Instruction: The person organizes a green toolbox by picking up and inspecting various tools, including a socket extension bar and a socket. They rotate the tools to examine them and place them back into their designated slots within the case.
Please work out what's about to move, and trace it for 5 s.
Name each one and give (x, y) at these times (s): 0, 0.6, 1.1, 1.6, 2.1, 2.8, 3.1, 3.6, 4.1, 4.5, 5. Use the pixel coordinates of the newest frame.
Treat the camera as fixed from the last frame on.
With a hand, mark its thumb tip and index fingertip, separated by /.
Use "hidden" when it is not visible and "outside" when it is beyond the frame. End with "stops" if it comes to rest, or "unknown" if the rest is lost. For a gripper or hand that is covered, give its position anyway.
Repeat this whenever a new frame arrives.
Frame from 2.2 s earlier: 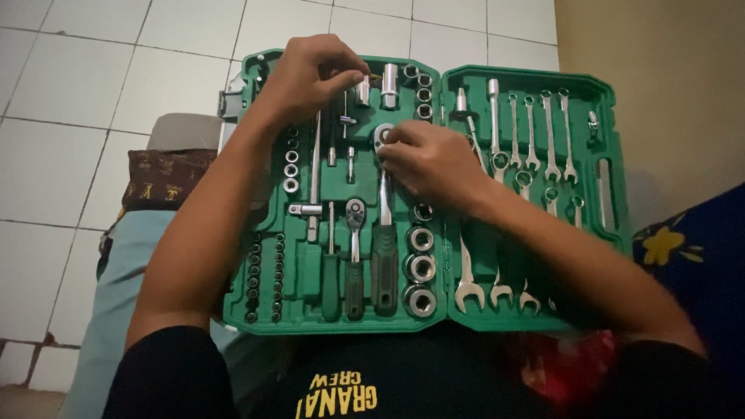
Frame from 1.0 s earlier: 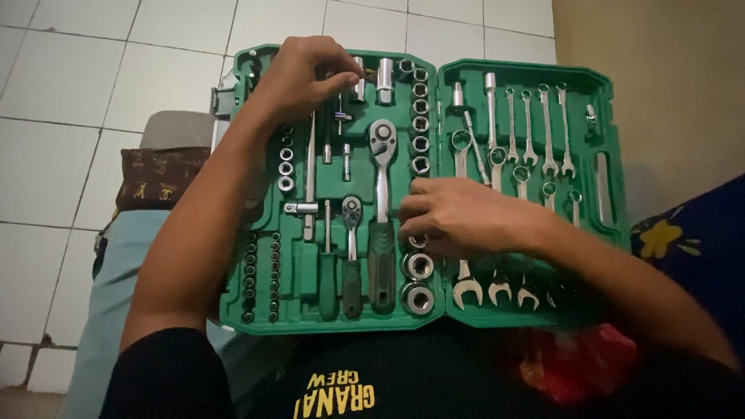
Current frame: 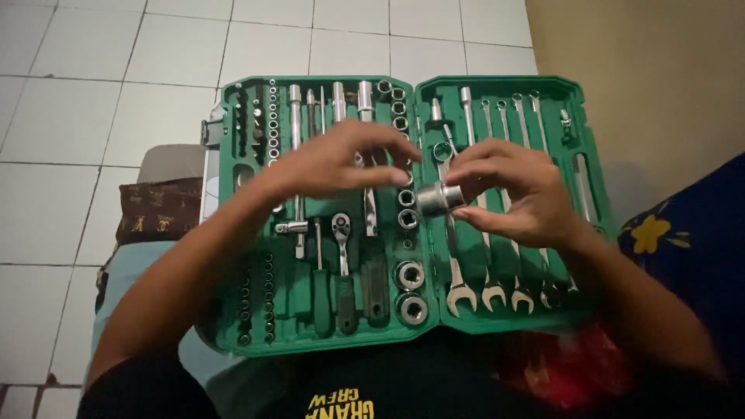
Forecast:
left hand: (407, 174)/(421, 163) (427, 217)/(440, 174) (425, 218)/(436, 182) (427, 220)/(436, 184) (423, 219)/(420, 182) (430, 213)/(427, 180) (423, 209)/(431, 176) (429, 221)/(442, 182) (433, 217)/(444, 164) (435, 224)/(445, 179) (433, 223)/(442, 178)
right hand: (456, 214)/(449, 180) (446, 214)/(447, 168) (441, 220)/(441, 178) (440, 220)/(438, 177) (435, 221)/(435, 177) (429, 214)/(421, 180) (432, 213)/(431, 176) (417, 224)/(429, 186) (427, 216)/(444, 181) (425, 223)/(445, 182) (428, 223)/(454, 197)

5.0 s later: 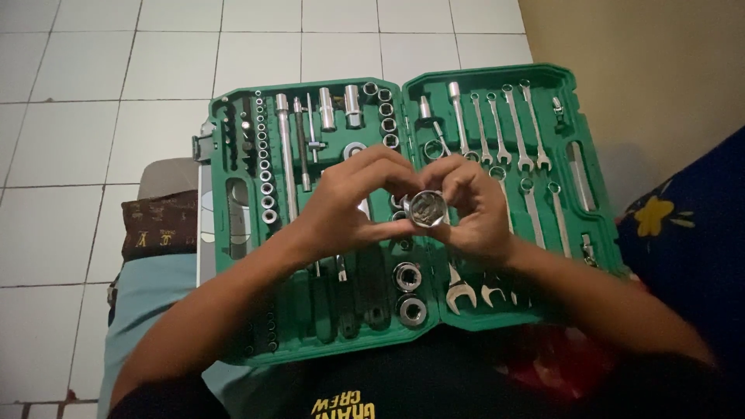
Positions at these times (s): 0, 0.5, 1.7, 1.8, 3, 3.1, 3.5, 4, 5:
large chrome socket: (426, 208) (416, 207) (420, 217) (419, 216) (419, 208) (419, 208) (416, 208) (416, 237) (413, 240)
left hand: (419, 226)/(425, 180) (414, 227)/(420, 187) (413, 225)/(411, 195) (412, 223)/(407, 193) (418, 232)/(415, 188) (418, 232)/(416, 188) (415, 229)/(414, 189) (403, 212)/(397, 170) (385, 172)/(384, 161)
right hand: (416, 225)/(440, 197) (420, 226)/(442, 199) (430, 240)/(428, 193) (426, 240)/(427, 193) (414, 224)/(408, 183) (413, 226)/(407, 184) (417, 227)/(410, 187) (425, 250)/(413, 221) (416, 254)/(407, 230)

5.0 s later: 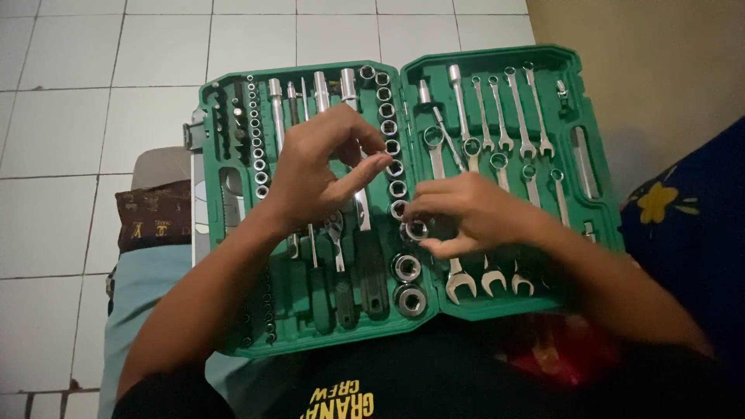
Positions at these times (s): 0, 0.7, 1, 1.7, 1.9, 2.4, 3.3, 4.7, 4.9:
left hand: (383, 160)/(383, 148) (382, 157)/(381, 150) (380, 155)/(379, 146) (284, 92)/(285, 71) (283, 82)/(280, 66) (327, 174)/(324, 152) (268, 171)/(243, 146) (268, 178)/(244, 154) (268, 178)/(246, 155)
right hand: (416, 244)/(407, 220) (408, 248)/(404, 226) (415, 247)/(407, 225) (467, 63)/(472, 47) (468, 53)/(471, 41) (479, 118)/(480, 99) (514, 123)/(518, 105) (507, 138)/(501, 83) (507, 139)/(501, 85)

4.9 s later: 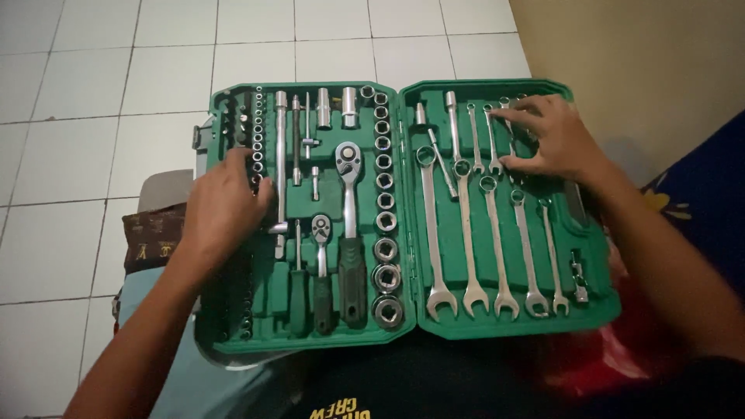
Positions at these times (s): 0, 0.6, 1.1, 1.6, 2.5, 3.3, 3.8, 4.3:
green toolbox: (397, 213) (398, 213) (409, 219) (406, 218) (404, 217) (414, 219) (401, 187) (394, 165)
left hand: (266, 180)/(249, 158) (269, 177)/(251, 157) (276, 193)/(247, 165) (429, 262)/(377, 242) (427, 274)/(376, 229) (431, 273)/(380, 222) (374, 242)/(356, 173) (339, 209)/(346, 147)
right hand: (498, 164)/(495, 113) (501, 162)/(496, 110) (511, 156)/(501, 116) (419, 131)/(381, 112) (414, 134)/(371, 96) (419, 132)/(387, 98) (433, 126)/(420, 79) (451, 137)/(450, 93)

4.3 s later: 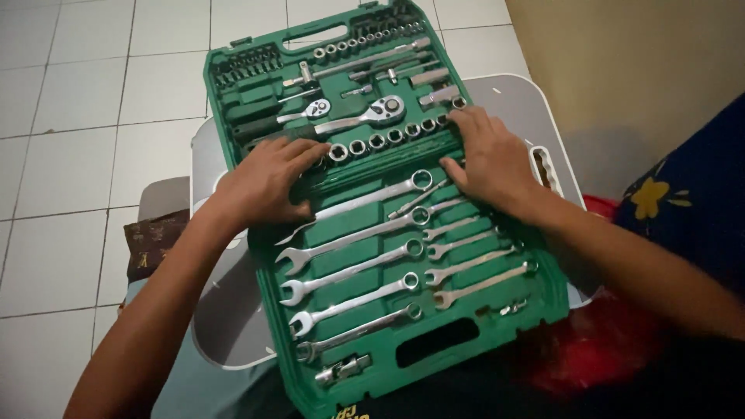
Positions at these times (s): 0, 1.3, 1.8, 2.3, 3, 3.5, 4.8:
green toolbox: (375, 177) (364, 182) (338, 181) (324, 187) (288, 219) (315, 234) (331, 228)
left hand: (309, 208)/(330, 149) (302, 213)/(301, 153) (267, 177)/(290, 131) (256, 147)/(294, 111) (270, 136)/(315, 137) (298, 172)/(319, 144) (280, 204)/(292, 160)
right hand: (444, 161)/(451, 115) (417, 166)/(415, 126) (395, 196)/(411, 158) (359, 219)/(388, 189) (283, 283)/(318, 261) (380, 253)/(395, 219) (397, 265)/(419, 209)

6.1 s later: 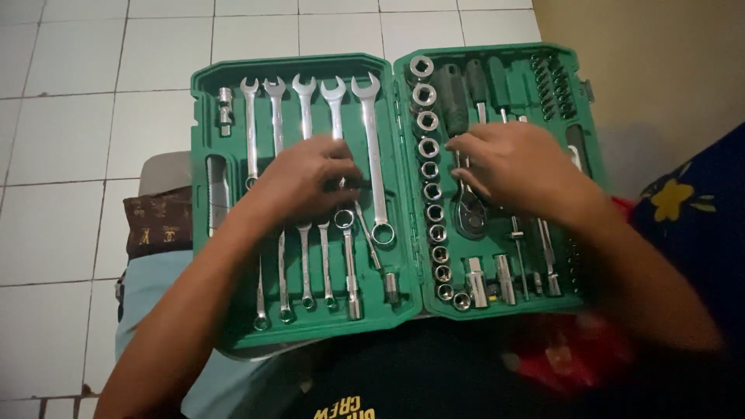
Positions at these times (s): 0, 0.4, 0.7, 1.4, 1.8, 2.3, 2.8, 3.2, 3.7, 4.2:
left hand: (352, 196)/(352, 185) (358, 202)/(352, 193) (355, 198)/(352, 191) (356, 202)/(353, 191) (360, 212)/(358, 197) (359, 235)/(371, 217) (361, 238)/(367, 224) (364, 226)/(372, 205) (364, 201)/(356, 183) (355, 197)/(351, 190)
right hand: (457, 174)/(456, 153) (452, 159)/(448, 155) (456, 145)/(454, 139) (461, 142)/(455, 136) (467, 142)/(460, 136) (494, 115)/(493, 95) (498, 121)/(496, 102) (522, 93)/(527, 81) (515, 98)/(518, 88) (509, 101)/(515, 90)

